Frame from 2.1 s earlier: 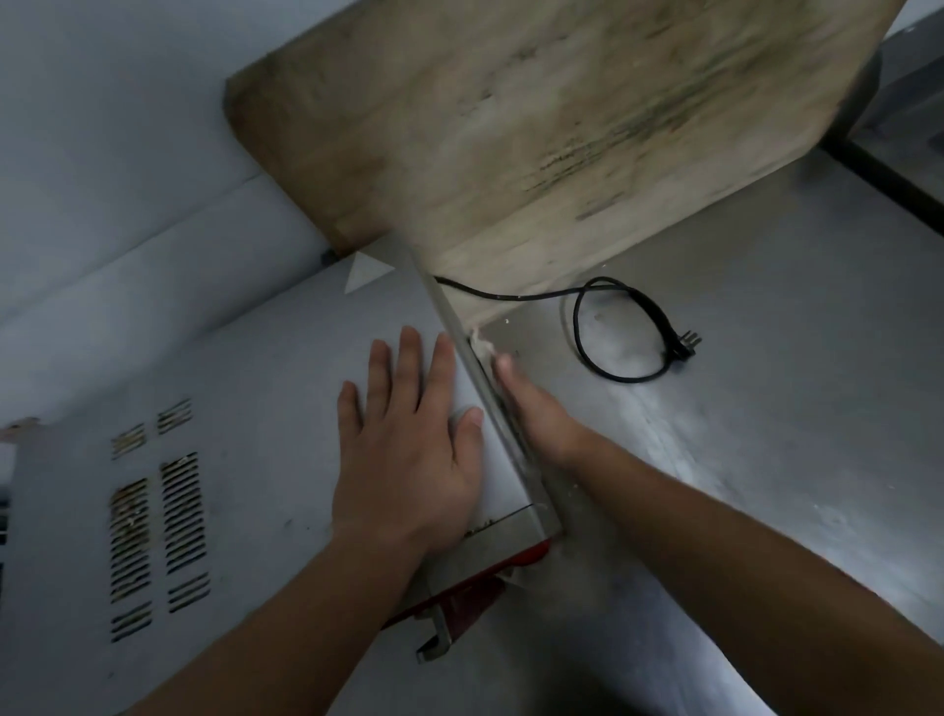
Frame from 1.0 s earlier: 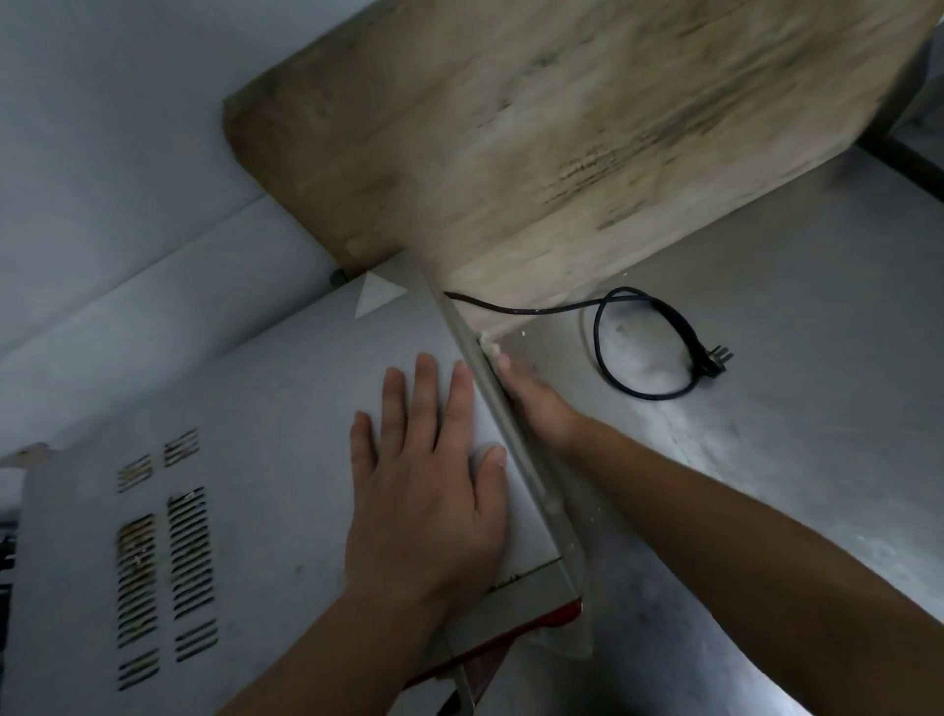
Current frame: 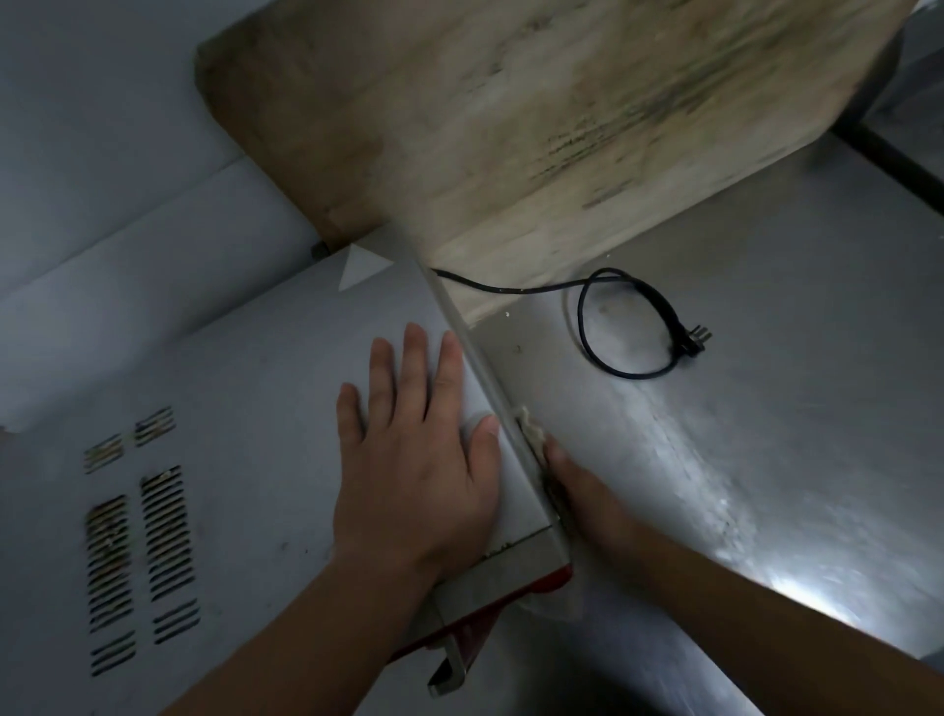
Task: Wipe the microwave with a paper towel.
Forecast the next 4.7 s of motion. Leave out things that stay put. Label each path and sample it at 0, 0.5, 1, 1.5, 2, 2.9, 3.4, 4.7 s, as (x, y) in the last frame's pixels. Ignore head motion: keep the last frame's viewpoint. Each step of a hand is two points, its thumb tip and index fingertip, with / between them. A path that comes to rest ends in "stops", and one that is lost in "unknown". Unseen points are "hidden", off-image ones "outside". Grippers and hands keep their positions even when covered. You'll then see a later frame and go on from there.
crumpled white paper towel: (533, 435) (472, 315) (556, 487) (554, 477) (557, 493) (564, 499) (562, 496) (489, 347)
right hand: (540, 443)/(514, 431) (472, 318)/(453, 327) (570, 554)/(546, 468) (567, 503)/(548, 456) (578, 541)/(550, 475) (576, 525)/(547, 478) (579, 515)/(553, 473) (495, 361)/(463, 363)

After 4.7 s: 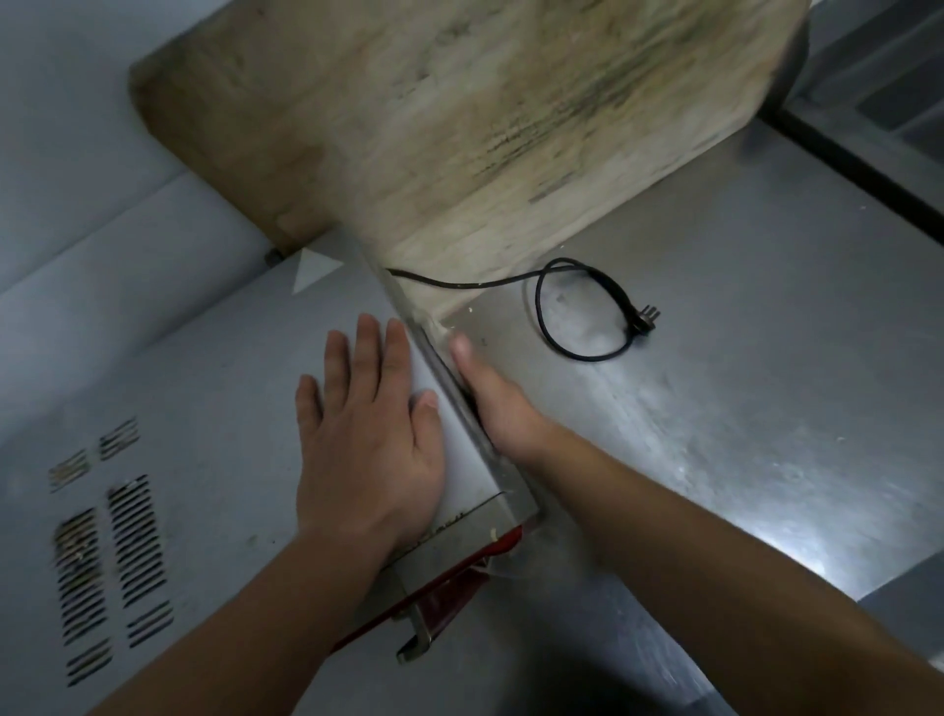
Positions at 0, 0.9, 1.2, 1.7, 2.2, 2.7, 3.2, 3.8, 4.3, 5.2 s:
crumpled white paper towel: (440, 335) (489, 405) (533, 481) (525, 467) (557, 509) (637, 582) (870, 674) (762, 645) (502, 626) (471, 582)
left hand: (421, 388)/(385, 314) (423, 387)/(386, 318) (422, 388)/(386, 320) (419, 387)/(386, 319) (417, 386)/(385, 320) (416, 430)/(403, 400) (792, 643)/(776, 580) outside/(591, 654) outside (313, 594)/(293, 494)
right hand: (444, 347)/(418, 354) (499, 401)/(490, 413) (536, 491)/(521, 490) (525, 451)/(512, 452) (554, 509)/(552, 514) (635, 586)/(664, 590) (906, 678)/(898, 662) (775, 634)/(798, 662) (510, 605)/(492, 604) (446, 597)/(460, 607)

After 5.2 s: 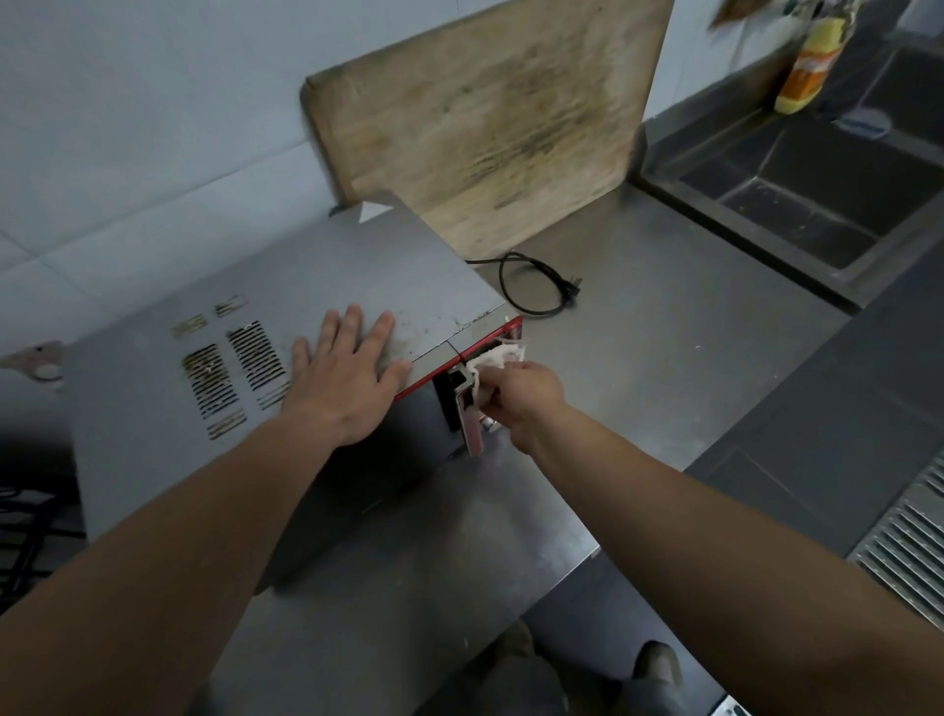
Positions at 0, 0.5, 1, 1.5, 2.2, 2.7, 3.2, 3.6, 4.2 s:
crumpled white paper towel: (491, 363) (492, 375) (497, 362) (493, 357) (497, 351) (500, 397) (497, 409) (537, 394) (722, 363)
left hand: (402, 354)/(383, 307) (433, 334)/(405, 291) (446, 329)/(447, 289) (444, 328)/(447, 288) (443, 327)/(447, 285) (442, 327)/(446, 286) (442, 329)/(447, 288) (441, 304)/(447, 287) (626, 316)/(613, 303)
right hand: (475, 380)/(485, 380) (481, 384)/(485, 380) (487, 374)/(496, 366) (481, 371)/(489, 358) (479, 362)/(488, 356) (488, 403)/(494, 400) (490, 418)/(493, 413) (534, 396)/(539, 396) (730, 370)/(727, 365)

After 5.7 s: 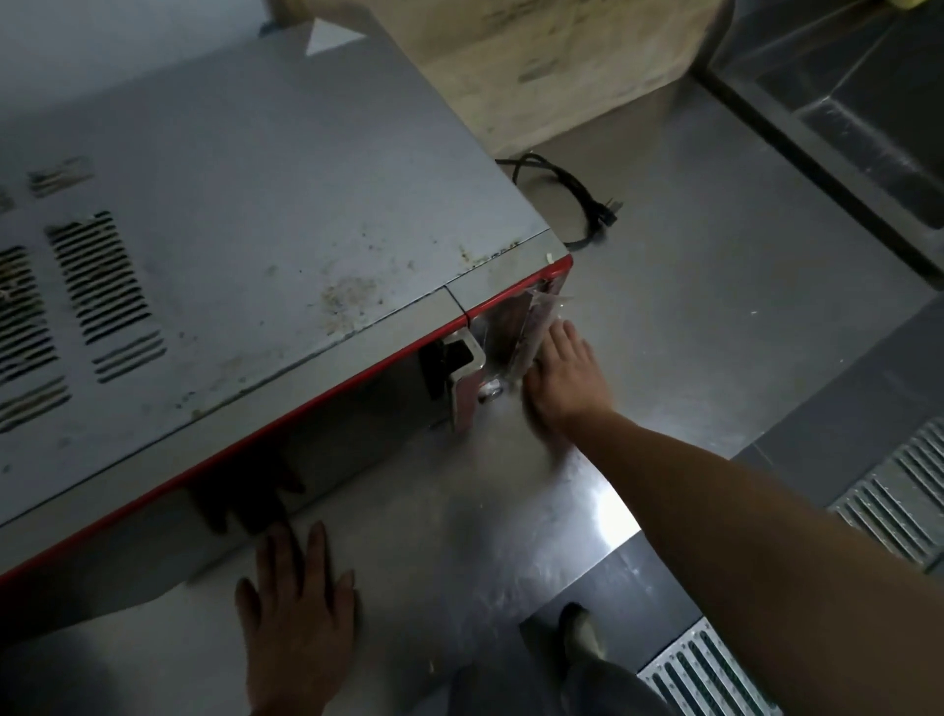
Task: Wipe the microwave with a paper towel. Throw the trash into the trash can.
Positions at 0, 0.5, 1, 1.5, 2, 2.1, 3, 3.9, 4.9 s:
crumpled white paper towel: hidden hidden (534, 362) (439, 436) (394, 485) (413, 465) (351, 673) hidden hidden
left hand: (349, 565)/(316, 537) (337, 580)/(310, 534) (330, 579)/(307, 534) (332, 581)/(307, 529) (320, 594)/(308, 531) (314, 598)/(306, 534) (236, 704)/(223, 636) (729, 532)/(707, 498) outside
right hand: (527, 359)/(541, 320) (504, 392)/(523, 340) (489, 415)/(520, 360) (426, 475)/(441, 415) (387, 551)/(385, 486) (399, 524)/(403, 463) outside outside outside

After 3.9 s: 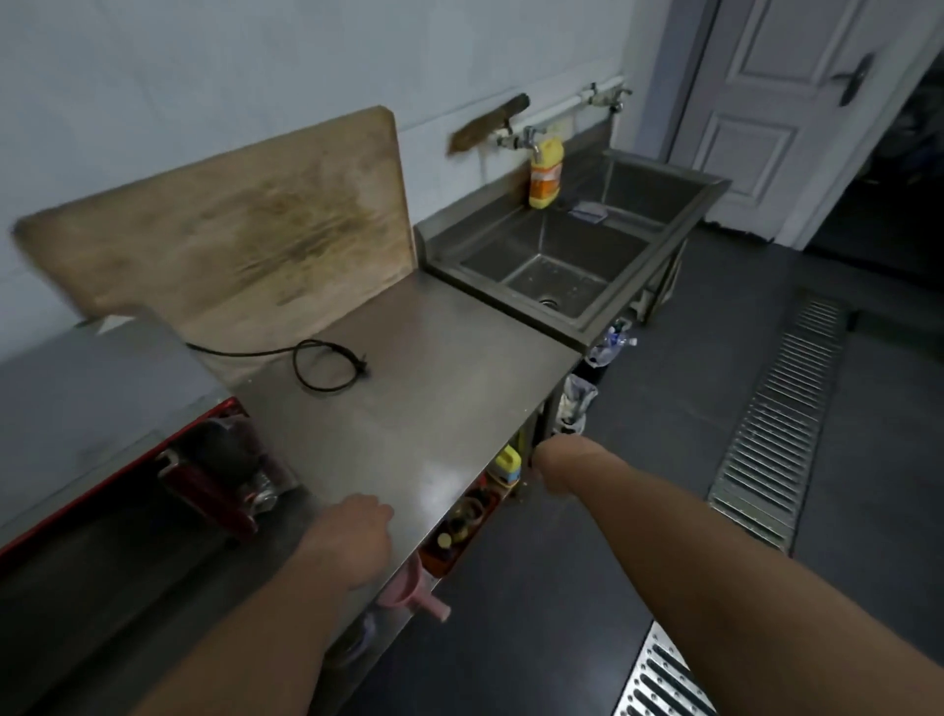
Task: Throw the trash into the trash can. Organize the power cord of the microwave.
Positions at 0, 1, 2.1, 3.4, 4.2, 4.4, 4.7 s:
left hand: (380, 528)/(384, 515) (521, 336)/(529, 333) (551, 257)/(546, 260) (474, 282)/(456, 287) (325, 419)/(307, 418) (319, 404)/(300, 399) (308, 398)/(283, 396)
right hand: (559, 482)/(550, 477) (623, 361)/(607, 359) (609, 261)/(596, 254) (505, 254)/(489, 254) (386, 347)/(369, 346) (379, 348)/(364, 347) (365, 354)/(355, 350)

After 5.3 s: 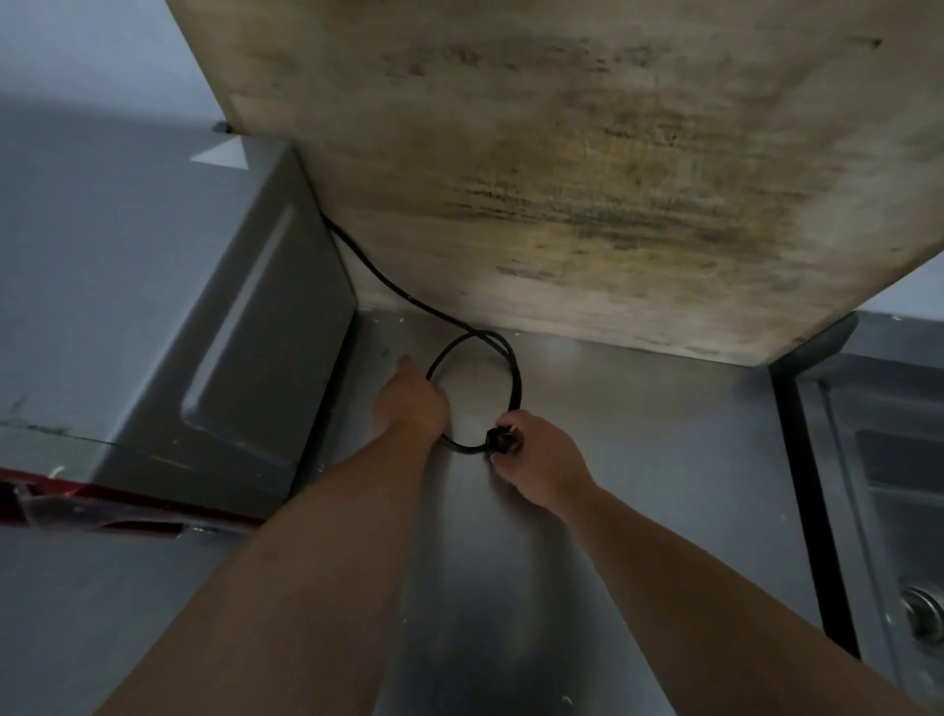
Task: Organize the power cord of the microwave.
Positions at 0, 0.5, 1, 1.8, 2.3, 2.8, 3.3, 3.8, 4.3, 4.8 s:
black power cord with plug: (475, 369) (465, 369) (448, 408) (469, 396) (464, 403) (457, 419) (488, 403) (471, 378) (525, 462) (506, 448)
left hand: (431, 384)/(405, 362) (423, 372)/(421, 383) (384, 404)/(406, 410) (389, 412)/(412, 418) (363, 439)/(361, 434) (377, 392)/(376, 376) (429, 319)/(426, 345) (319, 205)/(285, 153) (369, 518)/(363, 512) (398, 501)/(395, 474)
right hand: (497, 454)/(500, 423) (495, 426)/(502, 399) (526, 450)/(528, 432) (538, 429)/(534, 426) (544, 436)/(538, 441) (501, 478)/(504, 476) (530, 451)/(533, 446) (538, 416)/(543, 426) (580, 411)/(579, 410) (572, 462)/(572, 442)

